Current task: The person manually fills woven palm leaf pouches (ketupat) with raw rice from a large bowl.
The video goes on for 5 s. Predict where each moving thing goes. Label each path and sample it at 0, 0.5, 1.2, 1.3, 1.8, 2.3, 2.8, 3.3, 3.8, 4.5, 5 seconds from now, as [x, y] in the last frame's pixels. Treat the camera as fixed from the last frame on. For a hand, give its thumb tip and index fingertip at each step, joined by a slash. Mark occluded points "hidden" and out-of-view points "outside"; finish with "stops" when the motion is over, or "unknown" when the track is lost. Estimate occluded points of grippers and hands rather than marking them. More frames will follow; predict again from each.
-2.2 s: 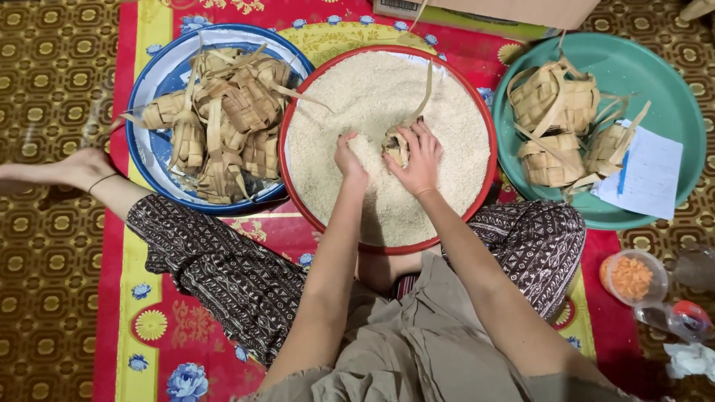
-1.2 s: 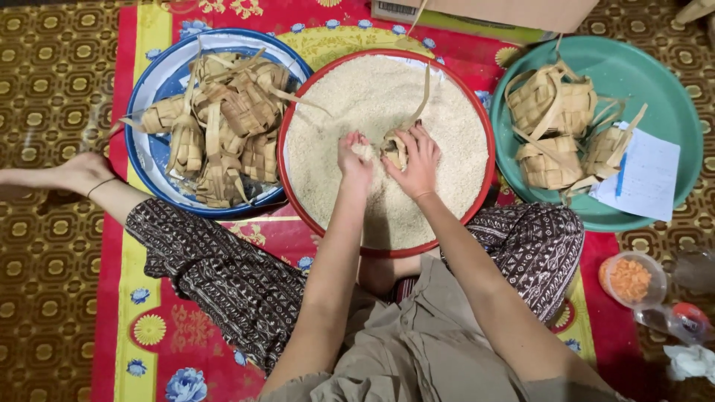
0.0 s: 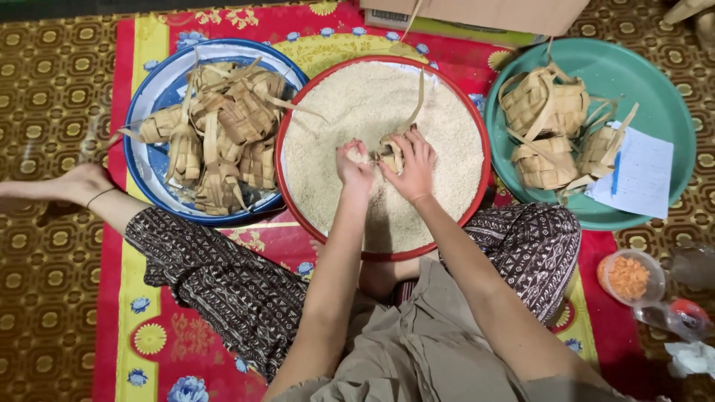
left hand: [337, 146]/[348, 141] [374, 109]/[394, 114] [339, 142]/[350, 140] [335, 135]/[349, 140] [375, 110]/[392, 114] [344, 144]/[354, 138] [375, 116]/[395, 122] [367, 137]/[365, 133] [336, 131]/[350, 135] [357, 127]/[368, 125] [333, 153]/[349, 144]

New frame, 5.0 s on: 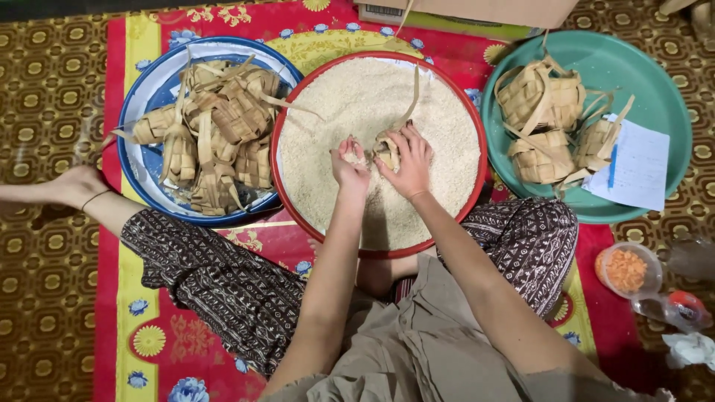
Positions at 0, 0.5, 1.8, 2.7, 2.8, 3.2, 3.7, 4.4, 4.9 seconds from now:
left hand: [330, 150]/[346, 141] [366, 112]/[388, 113] [373, 122]/[382, 123] [371, 153]/[372, 147] [371, 153]/[372, 148] [372, 154]/[373, 149] [369, 143]/[368, 137] [335, 127]/[345, 136] [383, 102]/[400, 113]

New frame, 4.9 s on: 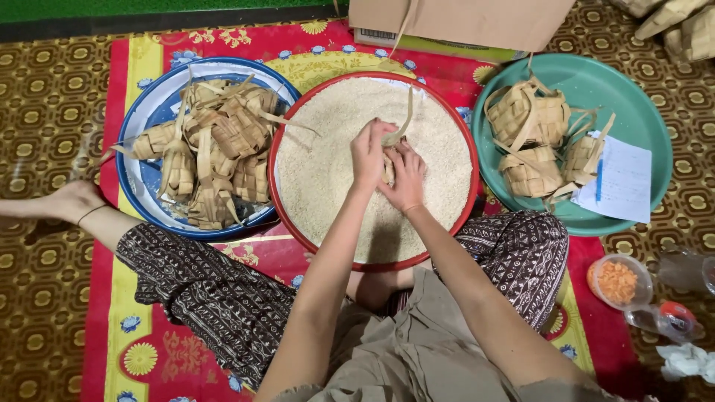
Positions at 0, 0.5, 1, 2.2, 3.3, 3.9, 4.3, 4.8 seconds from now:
left hand: [377, 121]/[394, 131] [351, 147]/[353, 146] [341, 125]/[361, 135] [330, 136]/[345, 136] [336, 150]/[345, 146] [366, 132]/[369, 128] [348, 152]/[354, 149] [348, 125]/[370, 132]

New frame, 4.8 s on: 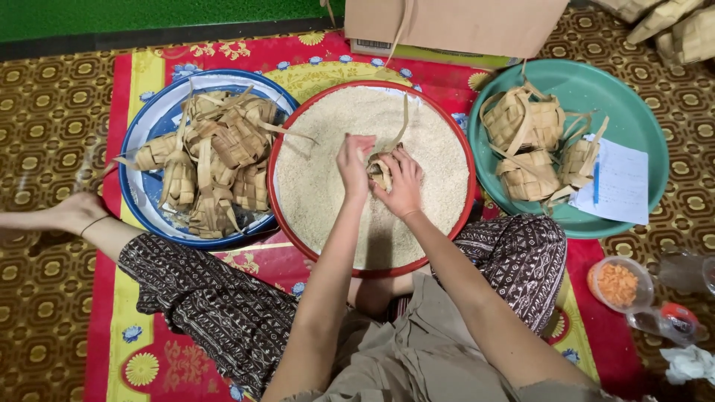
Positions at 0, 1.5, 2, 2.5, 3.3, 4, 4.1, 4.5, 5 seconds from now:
left hand: [347, 132]/[369, 138] [363, 171]/[365, 159] [327, 141]/[344, 152] [368, 136]/[375, 134] [340, 139]/[357, 153] [360, 156]/[362, 157] [353, 155]/[358, 155] [339, 140]/[356, 153] [359, 145]/[361, 142]

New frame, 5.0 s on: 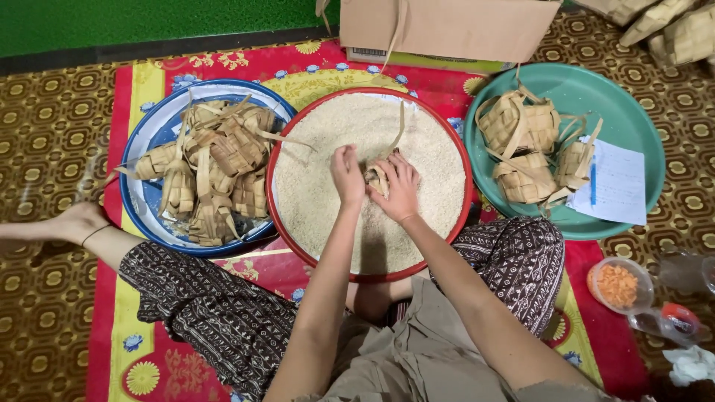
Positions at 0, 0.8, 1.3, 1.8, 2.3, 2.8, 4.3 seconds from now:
left hand: [354, 150]/[356, 148] [350, 137]/[371, 145] [343, 148]/[347, 146] [327, 163]/[338, 171] [366, 136]/[380, 151] [346, 161]/[350, 161] [324, 154]/[339, 159]

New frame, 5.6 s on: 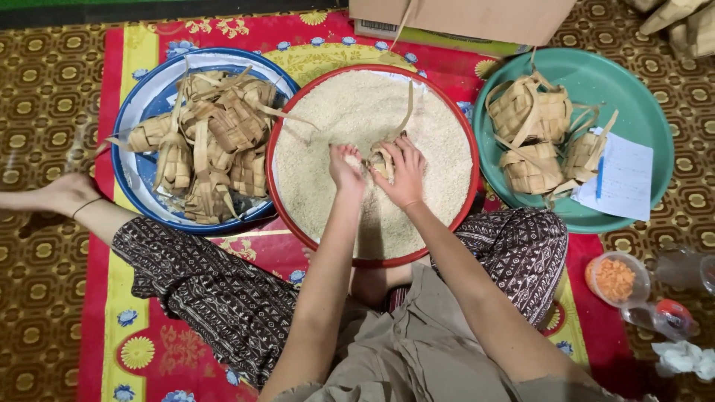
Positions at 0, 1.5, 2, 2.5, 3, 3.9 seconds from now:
left hand: [330, 143]/[344, 147] [348, 122]/[369, 129] [348, 132]/[352, 125] [336, 143]/[346, 145] [396, 133]/[404, 129] [380, 130]/[389, 136]

